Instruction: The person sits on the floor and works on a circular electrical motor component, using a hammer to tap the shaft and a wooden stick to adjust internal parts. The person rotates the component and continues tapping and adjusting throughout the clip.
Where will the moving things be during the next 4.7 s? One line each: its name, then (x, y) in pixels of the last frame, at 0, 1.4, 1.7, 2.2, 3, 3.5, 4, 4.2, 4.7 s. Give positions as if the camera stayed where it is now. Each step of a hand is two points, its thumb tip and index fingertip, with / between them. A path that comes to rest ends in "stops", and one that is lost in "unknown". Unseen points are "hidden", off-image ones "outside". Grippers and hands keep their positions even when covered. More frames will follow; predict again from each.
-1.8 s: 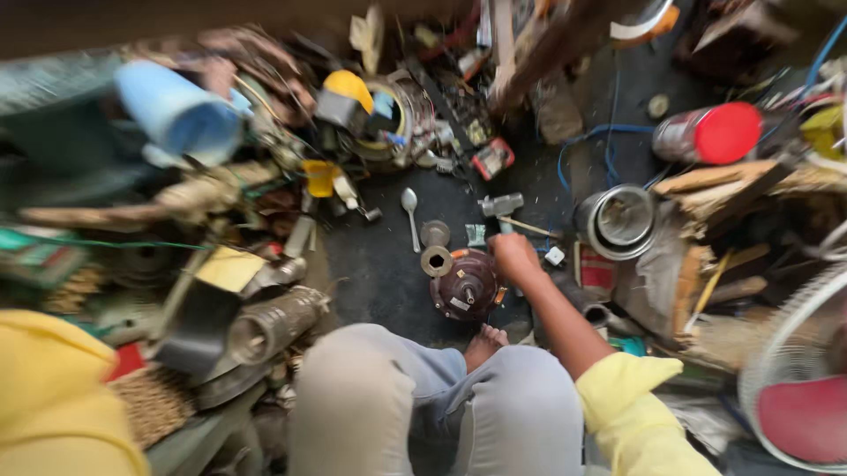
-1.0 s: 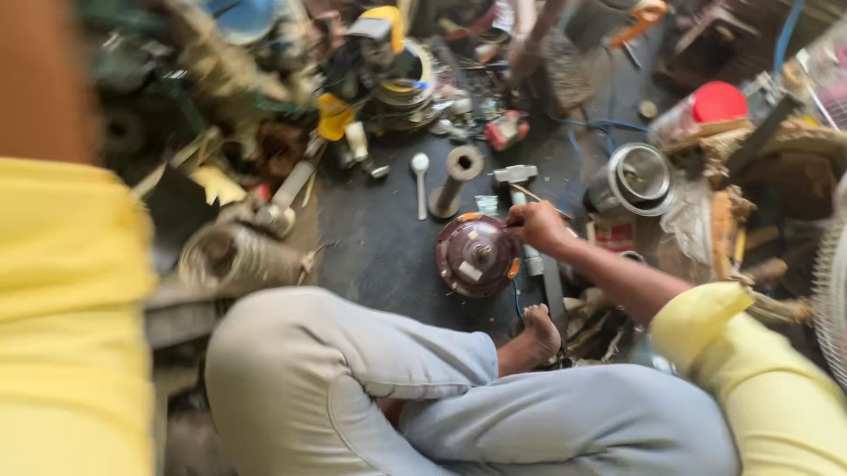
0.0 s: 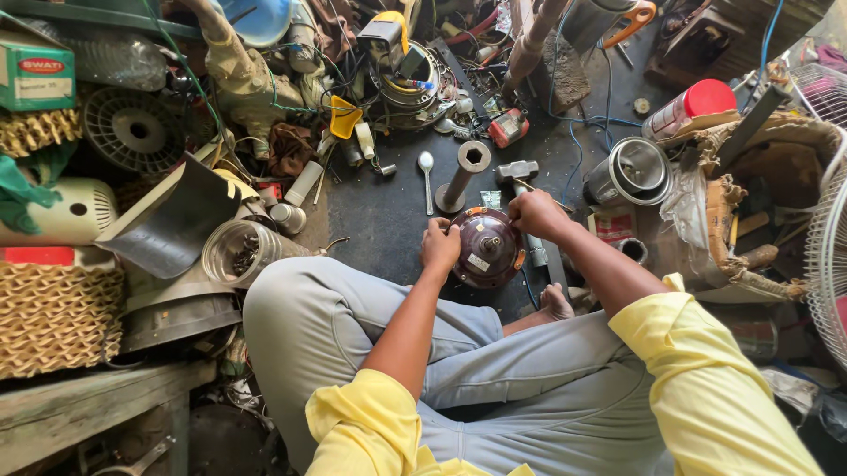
round maroon ceiling fan motor: (484, 249) (535, 219) (527, 223) (533, 228) (481, 227) (489, 232) (487, 236) (485, 237) (492, 241)
left hand: (454, 227)/(442, 222) (477, 202)/(501, 196) (466, 199)/(491, 185) (466, 200)/(500, 191) (405, 201)/(474, 173) (413, 204)/(479, 175) (422, 200)/(487, 184) (423, 193)/(491, 179) (430, 198)/(501, 183)
right hand: (515, 225)/(510, 217) (600, 190)/(589, 173) (609, 189)/(570, 174) (608, 191)/(573, 182) (541, 251)/(557, 178) (448, 273)/(533, 188) (454, 276)/(520, 195) (466, 284)/(516, 193) (500, 186)/(514, 170)

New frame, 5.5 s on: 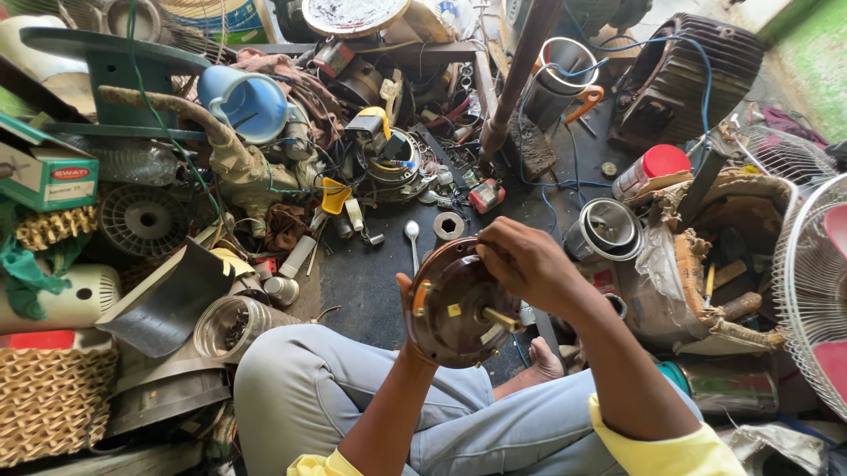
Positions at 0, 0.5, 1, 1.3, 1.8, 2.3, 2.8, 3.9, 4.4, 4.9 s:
round maroon ceiling fan motor: (464, 301) (458, 309) (467, 311) (470, 312) (464, 313) (466, 311) (465, 311) (461, 305) (460, 307) (447, 316)
left hand: (398, 272)/(458, 252) (389, 282)/(468, 252) (409, 284)/(484, 263) (406, 279)/(482, 266) (402, 279)/(483, 256) (406, 282)/(478, 265) (408, 279)/(478, 267) (410, 292)/(470, 245) (393, 281)/(466, 259) (355, 293)/(434, 252)
right hand: (480, 251)/(484, 245) (478, 282)/(474, 259) (490, 282)/(493, 267) (488, 275)/(488, 257) (495, 272)/(481, 260) (482, 278)/(488, 265) (465, 265)/(496, 266) (470, 263)/(480, 254) (474, 266)/(482, 253) (521, 233)/(524, 217)

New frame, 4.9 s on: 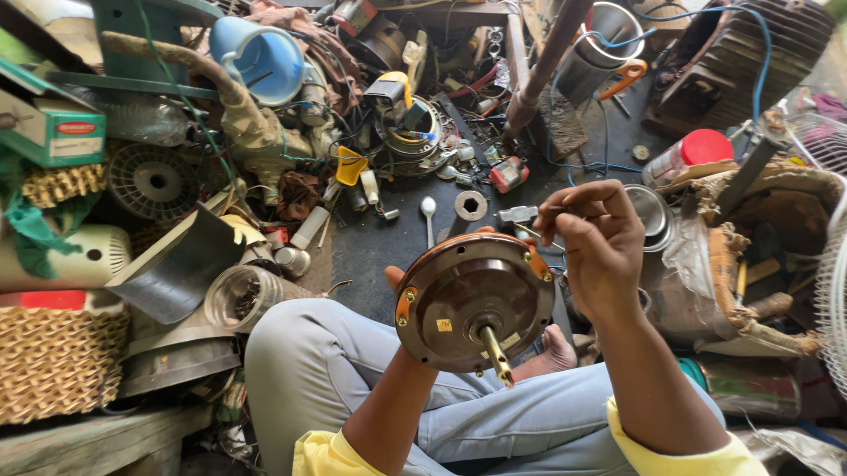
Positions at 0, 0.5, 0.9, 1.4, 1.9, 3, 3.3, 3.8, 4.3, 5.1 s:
round maroon ceiling fan motor: (475, 303) (429, 304) (438, 316) (445, 322) (444, 326) (457, 321) (419, 319) (384, 391) (358, 470) outside
left hand: (381, 272)/(466, 234) (331, 298)/(443, 225) (333, 320)/(462, 227) (346, 312)/(468, 241) (344, 315)/(472, 243) (365, 302)/(477, 242) (322, 318)/(438, 227) outside/(372, 268) outside/(321, 323) outside/(288, 353)
right hand: (566, 221)/(572, 203) (514, 277)/(484, 229) (512, 277)/(502, 257) (511, 279)/(509, 267) (511, 288)/(511, 275) (522, 261)/(508, 265) (476, 251)/(478, 255) (424, 283)/(415, 283) (383, 320)/(363, 319) (356, 345)/(363, 345)

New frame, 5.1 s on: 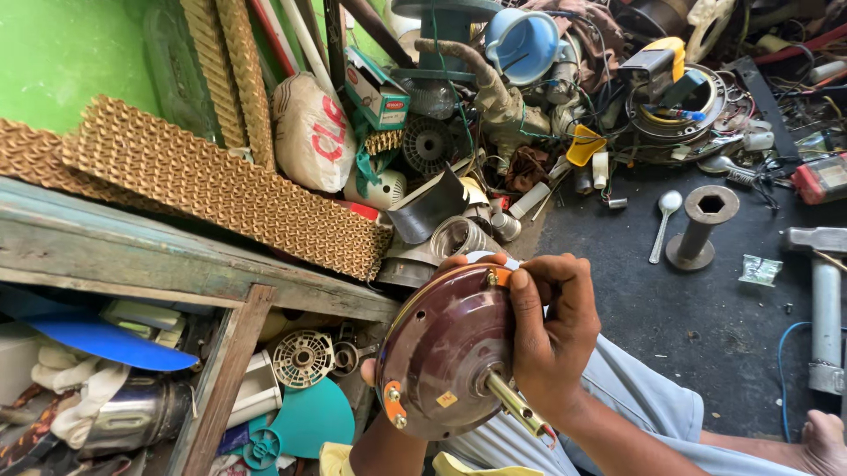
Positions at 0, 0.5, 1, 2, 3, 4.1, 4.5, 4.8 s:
round maroon ceiling fan motor: (450, 352) (450, 350) (476, 358) hidden (453, 316) (460, 319) (461, 317) (456, 312)
right hand: (519, 272)/(526, 276) (524, 274)/(540, 274) (528, 271)/(526, 264) (530, 383)/(535, 254) (487, 416)/(494, 255) (474, 418)/(485, 248) (466, 411)/(487, 248) (459, 411)/(488, 247)

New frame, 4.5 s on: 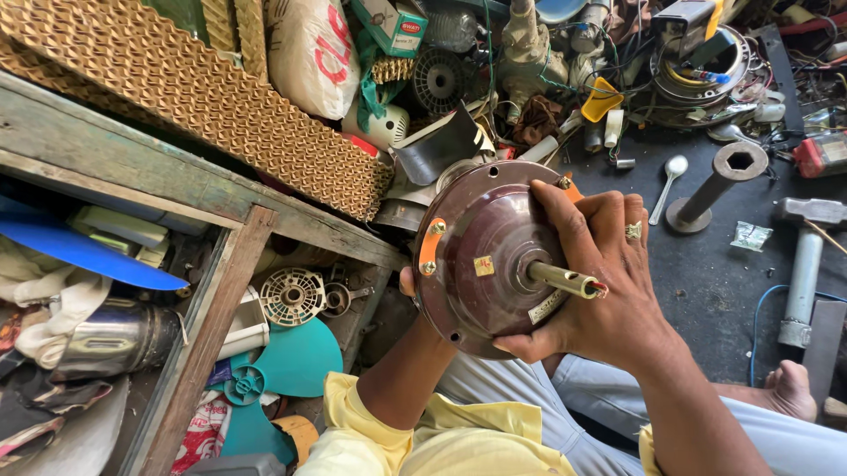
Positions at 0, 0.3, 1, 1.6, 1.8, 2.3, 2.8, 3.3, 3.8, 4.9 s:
round maroon ceiling fan motor: (500, 260) (495, 255) (585, 233) (636, 220) (621, 210) (627, 213) (640, 220) (661, 246) (671, 242) (666, 240)
right hand: (493, 360)/(541, 186) (486, 359)/(544, 185) (763, 209)/(766, 174) (691, 215)/(703, 202) (674, 223)/(680, 218) (691, 249)/(699, 213) (683, 255)/(673, 231) (663, 266)/(669, 252) (652, 276)/(652, 263) (646, 280)/(649, 261)

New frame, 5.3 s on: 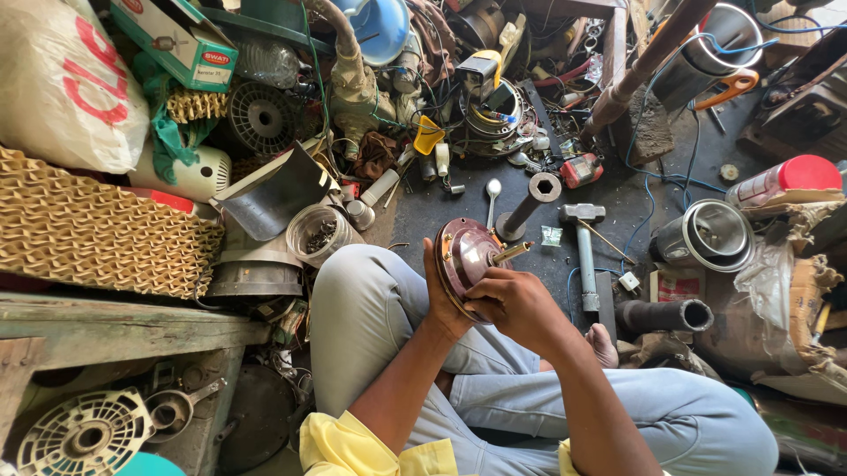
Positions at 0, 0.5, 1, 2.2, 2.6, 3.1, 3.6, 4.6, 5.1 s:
round maroon ceiling fan motor: (470, 267) (471, 268) (472, 265) (567, 290) outside hidden outside hidden outside
left hand: (419, 242)/(483, 236) (419, 242)/(477, 235) (419, 244)/(475, 235) (519, 282)/(515, 195) outside unknown
right hand: (472, 308)/(470, 298) (471, 309)/(472, 301) (475, 306)/(476, 295) (655, 283)/(603, 251) outside unknown

